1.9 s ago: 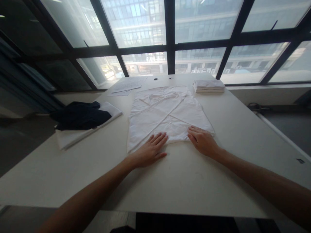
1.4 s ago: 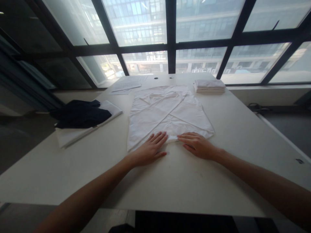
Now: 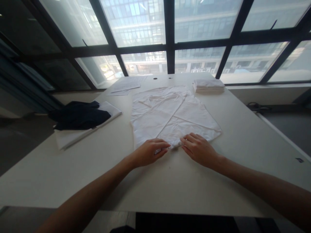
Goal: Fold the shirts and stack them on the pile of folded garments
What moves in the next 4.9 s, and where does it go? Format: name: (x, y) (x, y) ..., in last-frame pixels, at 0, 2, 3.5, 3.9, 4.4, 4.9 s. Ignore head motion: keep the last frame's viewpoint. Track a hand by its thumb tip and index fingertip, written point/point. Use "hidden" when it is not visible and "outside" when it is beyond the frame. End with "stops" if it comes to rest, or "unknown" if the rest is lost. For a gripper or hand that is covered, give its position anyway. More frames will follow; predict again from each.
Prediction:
white long-sleeved shirt: (172, 118) (178, 120) (175, 124) stops
left hand: (168, 150)/(173, 148) (142, 125)/(143, 122) unknown

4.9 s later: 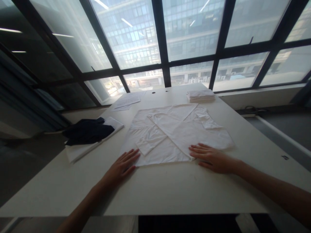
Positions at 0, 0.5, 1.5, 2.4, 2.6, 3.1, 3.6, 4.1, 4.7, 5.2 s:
left hand: (136, 167)/(140, 155) (119, 172)/(125, 164) (120, 149)/(119, 154) (130, 139)/(129, 142) (131, 139)/(129, 142) (161, 144)/(162, 136) (160, 144)/(162, 136) (159, 143)/(161, 135) (147, 142)/(149, 134) (159, 138)/(161, 131)
right hand: (199, 164)/(188, 154) (210, 150)/(200, 150) (210, 134)/(209, 132) (203, 123)/(203, 123) (201, 124)/(202, 123) (202, 125)/(203, 123) (208, 123)/(210, 121) (189, 132)/(186, 124) (207, 123)/(208, 116) (189, 124)/(187, 118)

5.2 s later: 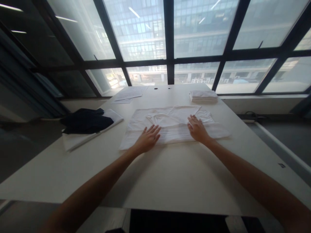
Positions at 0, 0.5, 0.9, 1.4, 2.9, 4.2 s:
white long-sleeved shirt: (173, 126) (173, 126) (173, 126) (172, 132) (176, 137) (176, 137)
left hand: (158, 135)/(160, 128) (168, 136)/(168, 128) (141, 138)/(142, 130) (138, 146)/(140, 137) (175, 150)/(179, 141) (174, 145)/(173, 135)
right hand: (189, 124)/(188, 118) (179, 132)/(179, 124) (198, 128)/(199, 120) (204, 136)/(203, 126) (176, 149)/(171, 137) (176, 146)/(174, 134)

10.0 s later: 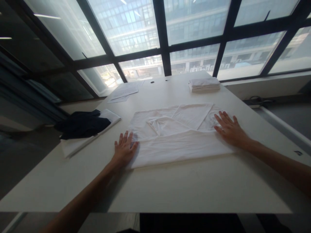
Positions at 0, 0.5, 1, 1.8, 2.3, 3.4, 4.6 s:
left hand: (135, 140)/(131, 133) (144, 113)/(144, 110) (142, 114)/(141, 112) (127, 130)/(133, 129) (133, 144)/(141, 139) (132, 130)/(141, 122) (149, 130)/(149, 123)
right hand: (216, 126)/(214, 114) (200, 105)/(197, 101) (198, 106)/(197, 105) (211, 113)/(210, 115) (212, 120)/(209, 122) (204, 116)/(192, 114) (204, 124)/(192, 121)

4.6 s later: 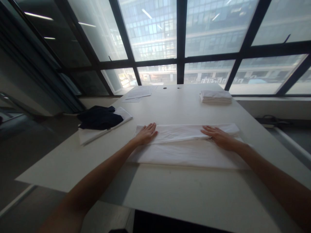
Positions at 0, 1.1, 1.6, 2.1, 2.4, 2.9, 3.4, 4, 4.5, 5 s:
white long-sleeved shirt: (186, 144) (180, 138) (179, 142) (181, 137) (181, 138) (181, 138) (182, 140) (182, 141) (182, 144) (185, 145)
right hand: (212, 135)/(200, 130) (205, 120)/(200, 121) (203, 123)/(199, 123) (198, 115)/(202, 119) (198, 115)/(201, 120) (198, 117)/(200, 121) (198, 118)/(200, 122) (201, 120)/(199, 123) (212, 134)/(201, 130) (219, 136)/(207, 131)

